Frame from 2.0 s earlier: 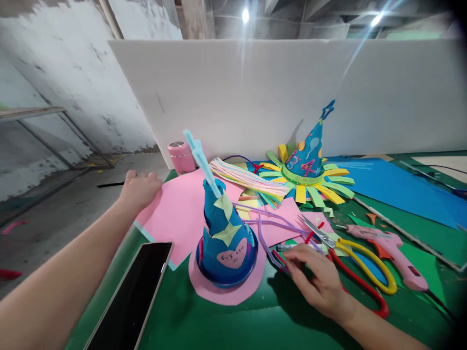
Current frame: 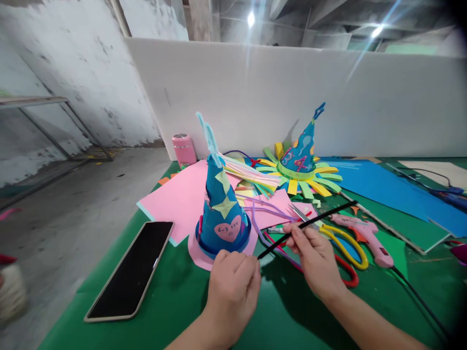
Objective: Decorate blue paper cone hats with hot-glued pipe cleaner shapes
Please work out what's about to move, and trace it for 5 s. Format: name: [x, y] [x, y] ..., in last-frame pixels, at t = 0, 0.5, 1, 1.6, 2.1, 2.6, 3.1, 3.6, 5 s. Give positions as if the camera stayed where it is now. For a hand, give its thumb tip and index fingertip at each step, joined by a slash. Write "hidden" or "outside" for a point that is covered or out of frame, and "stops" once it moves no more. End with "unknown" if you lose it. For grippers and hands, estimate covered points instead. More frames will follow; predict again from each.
black pipe cleaner: [301, 227] [325, 211] [321, 264] [283, 255] [310, 249] [282, 274] [282, 309] [260, 317] [257, 304]
left hand: [253, 265]/[258, 277] [260, 266]/[265, 268] [250, 245]/[262, 260] [252, 243]/[266, 252] [260, 266]/[274, 286] [245, 264]/[258, 249] [256, 273]/[271, 259] [274, 277]/[268, 291] [268, 273]/[264, 291]
right hand: [294, 232]/[283, 234] [328, 209]/[322, 209] [306, 265]/[296, 265] [295, 242]/[287, 248] [299, 226]/[307, 249] [284, 284]/[310, 306] [265, 282]/[266, 300] [264, 257]/[268, 273] [277, 259]/[265, 254]

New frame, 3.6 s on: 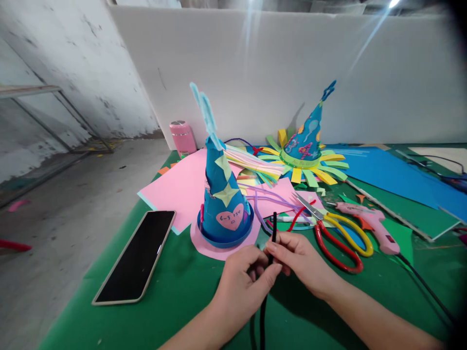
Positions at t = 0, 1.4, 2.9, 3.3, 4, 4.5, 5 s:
black pipe cleaner: [263, 301] [260, 290] [260, 284] [258, 285] [256, 284] [262, 281] [272, 286]
left hand: [277, 263]/[271, 277] [271, 260]/[268, 277] [255, 241]/[257, 253] [254, 241]/[256, 254] [255, 244]/[255, 258] [258, 243]/[258, 256] [263, 246]/[263, 260]
right hand: [267, 244]/[271, 259] [281, 246]/[268, 241] [262, 233]/[265, 242] [262, 233]/[270, 243] [265, 240]/[255, 243] [265, 232]/[256, 230] [265, 229]/[261, 240]

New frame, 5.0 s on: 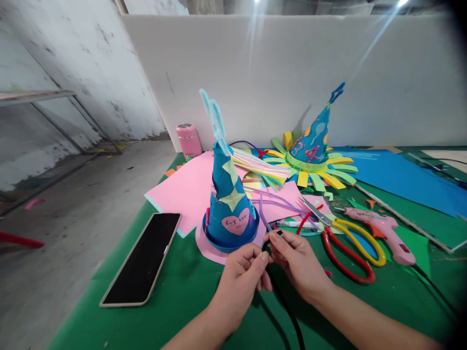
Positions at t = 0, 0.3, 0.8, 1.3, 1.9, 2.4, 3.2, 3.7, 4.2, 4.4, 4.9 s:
black pipe cleaner: [279, 295] [275, 293] [269, 291] [267, 265] [269, 260] [261, 264] [269, 287] [264, 285] [276, 290] [281, 292] [291, 290]
left hand: [270, 252]/[270, 267] [265, 247]/[268, 258] [262, 247]/[261, 258] [260, 249]/[260, 266] [262, 246]/[260, 261] [253, 246]/[252, 262] [256, 243]/[256, 257] [260, 247]/[259, 260] [264, 255]/[265, 271] [265, 257]/[267, 273] [271, 258]/[270, 274]
right hand: [272, 235]/[268, 246] [273, 235]/[265, 239] [263, 257]/[261, 260] [272, 263]/[279, 272] [276, 260]/[276, 263] [271, 269]/[265, 269] [265, 256]/[269, 266] [267, 259]/[272, 270] [280, 254]/[267, 247] [276, 256]/[265, 253] [271, 251]/[270, 264]

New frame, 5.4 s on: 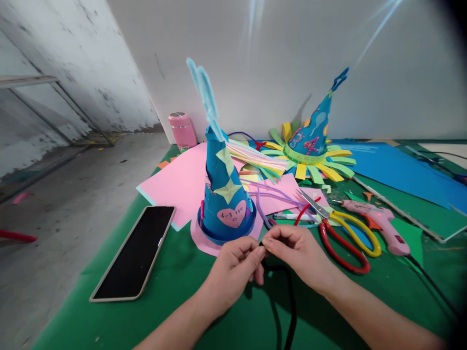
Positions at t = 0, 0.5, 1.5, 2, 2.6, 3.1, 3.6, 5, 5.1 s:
black pipe cleaner: [289, 278] [285, 279] [280, 292] [278, 287] [280, 288] [277, 279] [282, 294] [291, 286] [291, 281]
left hand: [266, 247]/[262, 265] [263, 249]/[261, 263] [266, 259]/[264, 275] [263, 253]/[259, 269] [265, 255]/[262, 271] [252, 238]/[254, 253] [253, 238]/[254, 248] [261, 246]/[256, 257] [258, 243]/[257, 253]
right hand: [264, 242]/[265, 251] [268, 245]/[262, 247] [271, 255]/[264, 262] [272, 247]/[264, 247] [268, 253]/[263, 258] [265, 242]/[268, 256] [251, 260]/[256, 272] [260, 262]/[266, 270] [263, 261]/[266, 265]

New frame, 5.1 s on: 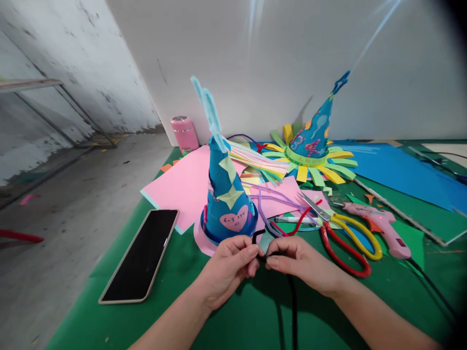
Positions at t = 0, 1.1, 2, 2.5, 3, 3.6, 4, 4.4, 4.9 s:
black pipe cleaner: [293, 285] [300, 291] [300, 274] [304, 299] [303, 304] [293, 300] [293, 304] [294, 302] [293, 272]
left hand: [260, 248]/[260, 257] [266, 254]/[256, 273] [266, 258]/[255, 273] [272, 269]/[262, 282] [271, 262]/[263, 274] [265, 257]/[264, 260] [267, 259]/[266, 263] [266, 256]/[265, 262] [262, 248]/[260, 261]
right hand: [265, 265]/[268, 270] [271, 257]/[276, 267] [271, 247]/[269, 252] [269, 252]/[268, 259] [269, 248]/[269, 255] [269, 248]/[267, 257] [267, 250]/[266, 261] [269, 248]/[267, 257] [281, 230]/[276, 250]

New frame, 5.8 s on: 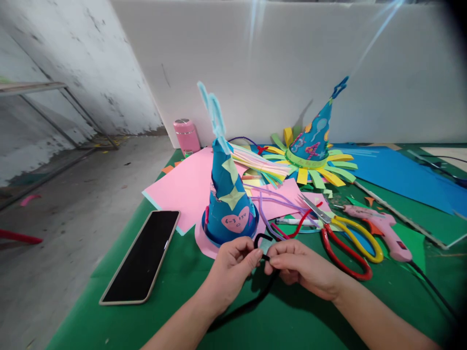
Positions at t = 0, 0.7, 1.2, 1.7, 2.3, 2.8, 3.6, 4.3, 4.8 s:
black pipe cleaner: [268, 286] [269, 239] [265, 253] [263, 244] [263, 242] [268, 239] [268, 262] [283, 284] [273, 306]
left hand: [266, 250]/[254, 264] [273, 263]/[270, 274] [273, 282]/[265, 292] [273, 270]/[266, 283] [279, 274]/[274, 287] [282, 277]/[279, 286] [281, 267]/[285, 287] [265, 252]/[263, 260] [263, 259]/[258, 274]
right hand: [270, 262]/[272, 273] [270, 250]/[274, 259] [268, 263]/[280, 273] [266, 249]/[271, 259] [263, 250]/[270, 257] [262, 252]/[268, 257] [267, 232]/[269, 243] [267, 239]/[274, 250] [263, 249]/[269, 259]

